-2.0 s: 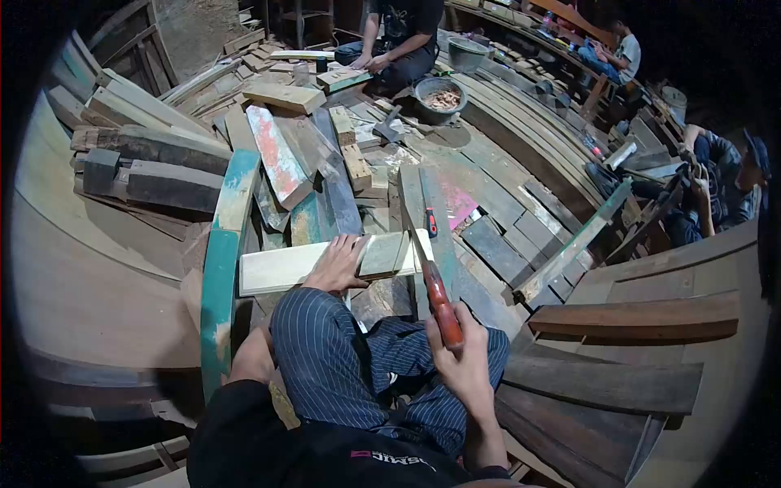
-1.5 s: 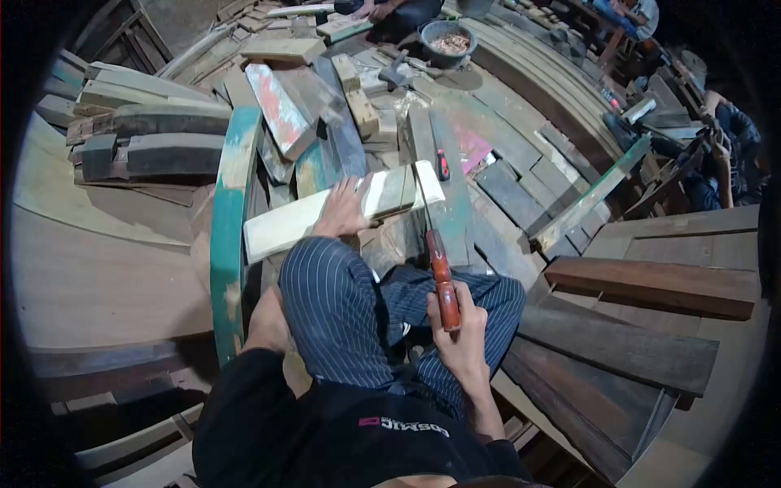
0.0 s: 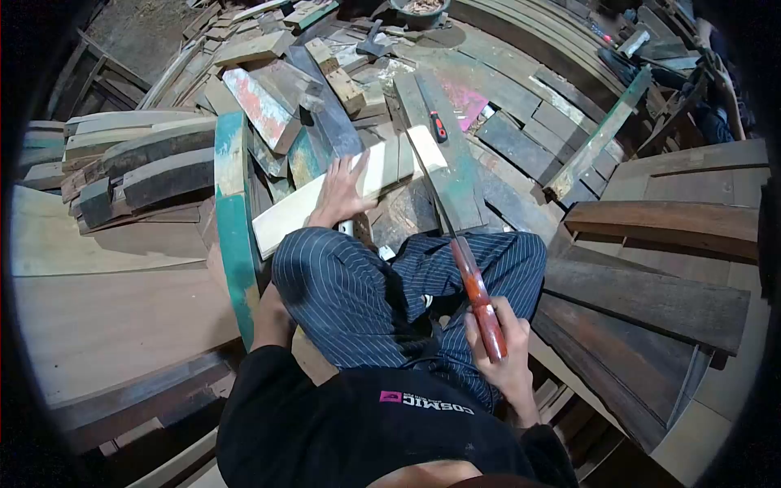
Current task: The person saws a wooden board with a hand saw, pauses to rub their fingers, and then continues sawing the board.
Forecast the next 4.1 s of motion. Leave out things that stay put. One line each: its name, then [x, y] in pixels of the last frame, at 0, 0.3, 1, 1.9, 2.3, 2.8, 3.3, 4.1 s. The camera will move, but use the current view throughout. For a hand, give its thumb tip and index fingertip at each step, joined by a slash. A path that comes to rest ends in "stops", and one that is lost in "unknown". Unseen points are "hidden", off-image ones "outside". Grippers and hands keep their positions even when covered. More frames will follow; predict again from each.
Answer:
hand saw with red-brown handle: [453, 237] [422, 161] [434, 163] stops
right hand: [462, 320]/[475, 309] [423, 215]/[435, 210] [443, 243]/[475, 207] unknown

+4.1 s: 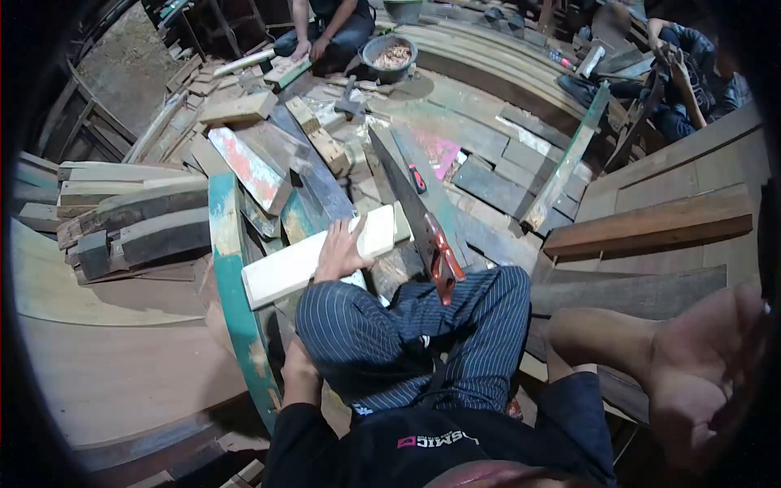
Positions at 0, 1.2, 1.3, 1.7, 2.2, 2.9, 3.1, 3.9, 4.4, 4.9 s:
hand saw with red-brown handle: [419, 215] [419, 215] [419, 215] [417, 214] [418, 218] [419, 262] [430, 279] [423, 266] stops

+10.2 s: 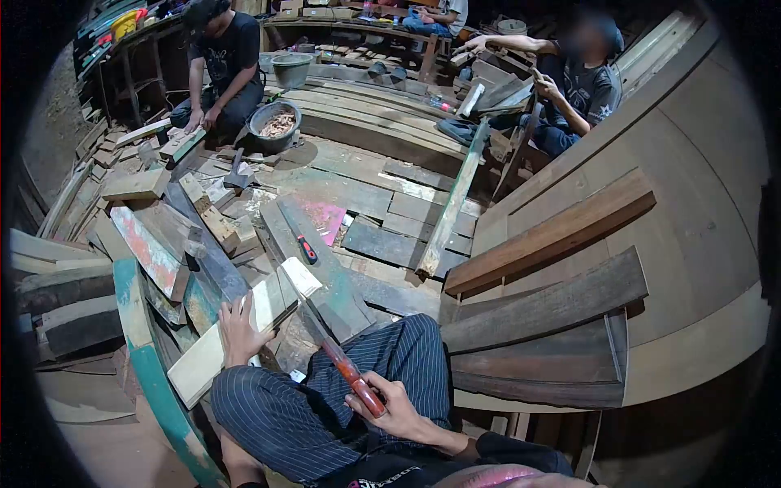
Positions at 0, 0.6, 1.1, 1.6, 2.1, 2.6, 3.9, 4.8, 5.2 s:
hand saw with red-brown handle: [325, 339] [325, 339] [326, 344] [333, 344] [314, 325] [320, 320] [324, 330] [303, 317] [306, 318]
left hand: [271, 338]/[248, 293] [271, 338]/[248, 293] [270, 335]/[249, 291] [268, 332]/[241, 289] [270, 329]/[242, 291] [270, 337]/[249, 292] [269, 333]/[266, 292] [270, 329]/[243, 286] [270, 333]/[246, 286]
right hand: [345, 400]/[355, 386] [347, 401]/[355, 386] [349, 400]/[357, 389] [362, 401]/[371, 392] [344, 383]/[351, 373] [339, 378]/[345, 364] [347, 395]/[349, 375] [331, 401]/[327, 372] [333, 405]/[328, 375]

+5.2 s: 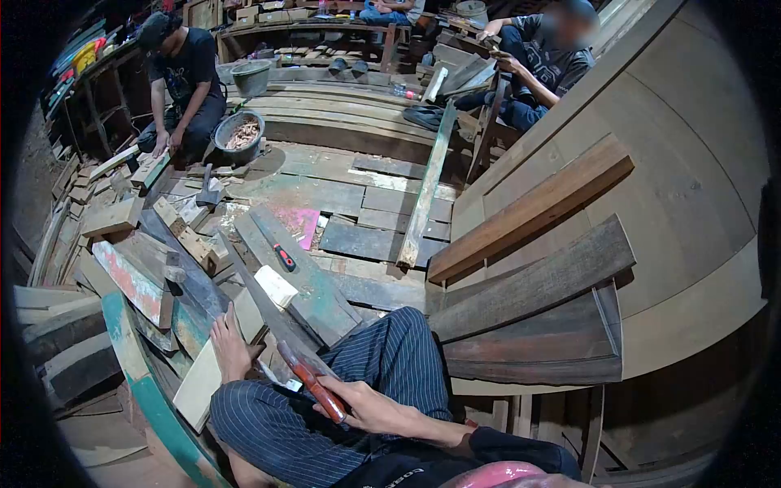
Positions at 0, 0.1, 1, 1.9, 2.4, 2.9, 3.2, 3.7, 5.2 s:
hand saw with red-brown handle: [284, 329] [284, 329] [286, 331] [287, 334] [291, 336] [297, 343] [300, 348] [292, 344] [275, 310]
right hand: [324, 413]/[315, 384] [325, 413]/[315, 383] [320, 413]/[316, 385] [317, 412]/[315, 386] [321, 416]/[320, 390] [341, 422]/[335, 388] [360, 422]/[340, 391] [352, 426]/[331, 405] [318, 367]/[311, 336]

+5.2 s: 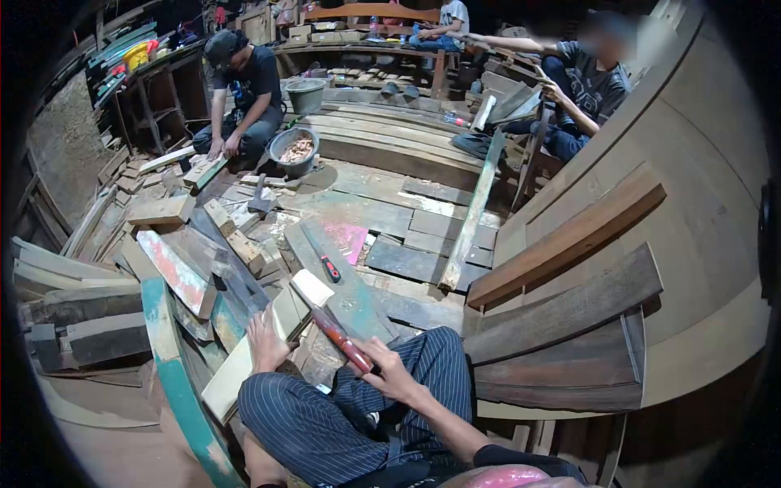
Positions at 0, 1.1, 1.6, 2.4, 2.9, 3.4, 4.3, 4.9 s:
right hand: [352, 369]/[350, 339] [377, 394]/[380, 347] [404, 362]/[399, 354] stops

